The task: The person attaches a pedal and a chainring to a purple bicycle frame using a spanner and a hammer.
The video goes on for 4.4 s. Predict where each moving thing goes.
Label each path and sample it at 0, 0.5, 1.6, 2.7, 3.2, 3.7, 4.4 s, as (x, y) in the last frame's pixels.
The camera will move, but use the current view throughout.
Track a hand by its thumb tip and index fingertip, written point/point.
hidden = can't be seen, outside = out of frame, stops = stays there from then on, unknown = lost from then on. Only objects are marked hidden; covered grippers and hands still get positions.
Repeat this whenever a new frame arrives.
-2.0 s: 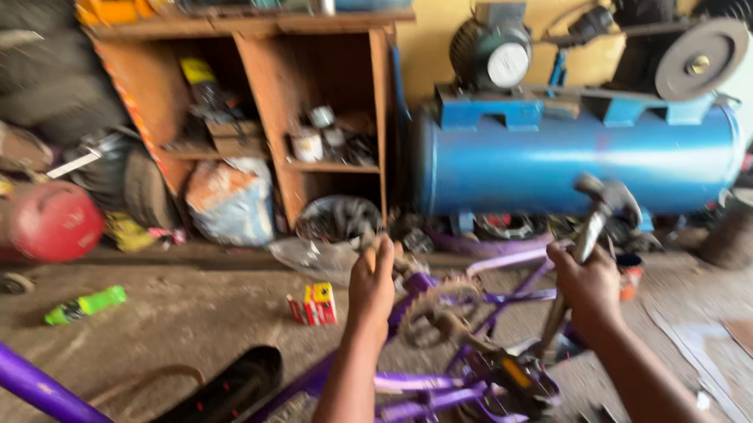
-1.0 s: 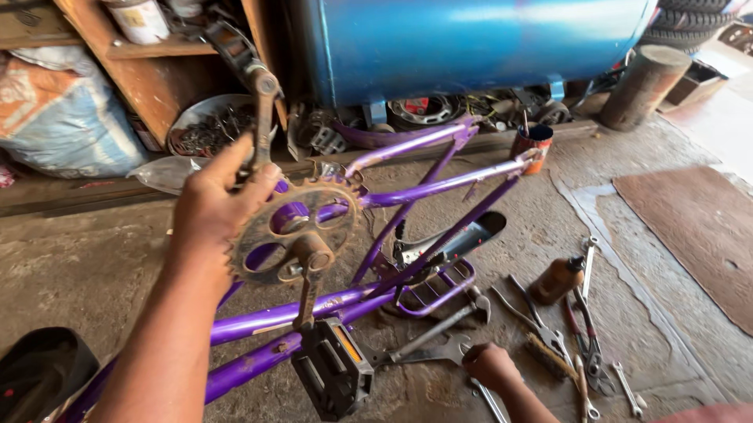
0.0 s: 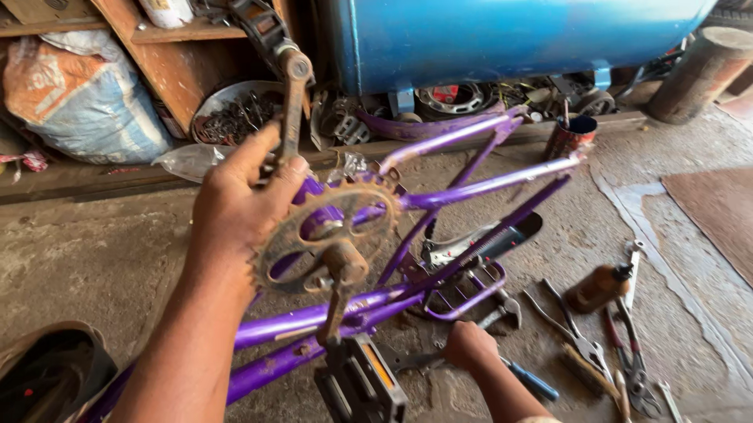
rusty chainring with crank and pedal: (328, 237) (338, 244) (355, 237) (354, 237) (347, 248) (347, 243) (348, 233)
plain crank arm with black pedal: (293, 100) (302, 101) (336, 133) (325, 153) (281, 157) (268, 161) (297, 168)
left hand: (304, 163)/(287, 125) (307, 166)/(291, 142) (283, 172)/(301, 158) (278, 178)/(287, 161) (269, 169)/(275, 162) (265, 171)/(268, 157) (268, 165)/(276, 154)
right hand: (448, 345)/(454, 347) (443, 338)/(440, 337) (397, 111)/(400, 112) (334, 82)/(337, 57) (281, 150)/(268, 123) (283, 161)/(275, 141) (283, 153)/(286, 143)

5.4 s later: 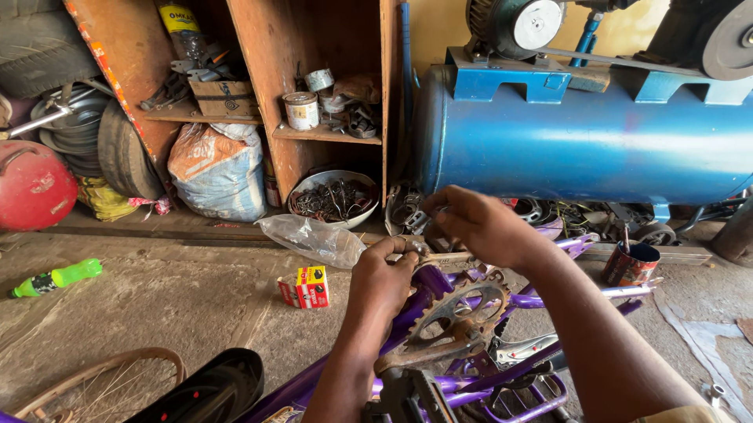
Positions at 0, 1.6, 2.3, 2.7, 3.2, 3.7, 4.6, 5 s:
silver open-ended spanner: hidden outside outside (710, 267) (458, 224) (444, 228) (433, 252) (435, 256)
rusty chainring with crank and pedal: (460, 318) (407, 318) (408, 319) (449, 331) (449, 321) stops
plain crank arm with black pedal: (447, 256) (481, 274) (462, 268) (453, 258) (440, 244) stops
left hand: (414, 255)/(418, 250) (424, 268)/(409, 268) (400, 265)/(390, 264) (339, 287)/(372, 300) (407, 360)/(385, 365) (417, 360)/(388, 332) (422, 355)/(404, 323) (426, 345)/(410, 325)
right hand: (439, 216)/(431, 214) outside outside (717, 268)/(707, 261) (496, 203)/(493, 198) (472, 198)/(466, 190) (461, 237)/(467, 228) (466, 244)/(462, 233)

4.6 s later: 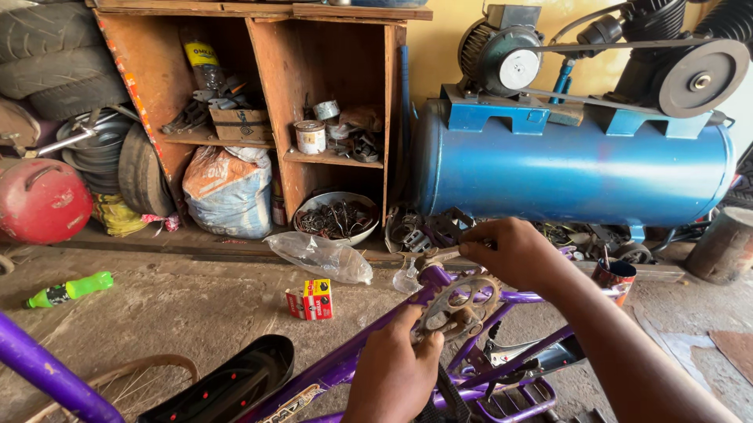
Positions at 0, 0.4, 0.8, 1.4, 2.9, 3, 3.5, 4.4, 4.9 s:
silver open-ended spanner: (445, 256) (446, 258) (444, 242) (440, 220) (452, 238) (456, 238) (439, 242) (440, 244) (475, 230)
rusty chainring with crank and pedal: (460, 308) (462, 308) (463, 306) (461, 309) (462, 312) (466, 312) (463, 306) (474, 300) (471, 307)
plain crank arm with black pedal: (445, 253) (445, 253) (445, 253) (445, 253) (445, 253) (445, 253) (430, 248) (435, 247) (449, 250)
left hand: (438, 335)/(422, 314) (442, 325)/(427, 314) (436, 323)/(427, 310) (457, 352)/(412, 314) (469, 358)/(417, 314) (474, 366)/(418, 305) (482, 352)/(433, 281) (490, 336)/(452, 269) (499, 338)/(445, 270)
right hand: (464, 246)/(468, 240) (469, 251)/(465, 244) (410, 251)/(415, 250) (458, 194)/(455, 206) (480, 232)/(475, 235) (485, 223)/(479, 225) (460, 223)/(456, 221) (448, 223)/(461, 229) (489, 221)/(499, 234)

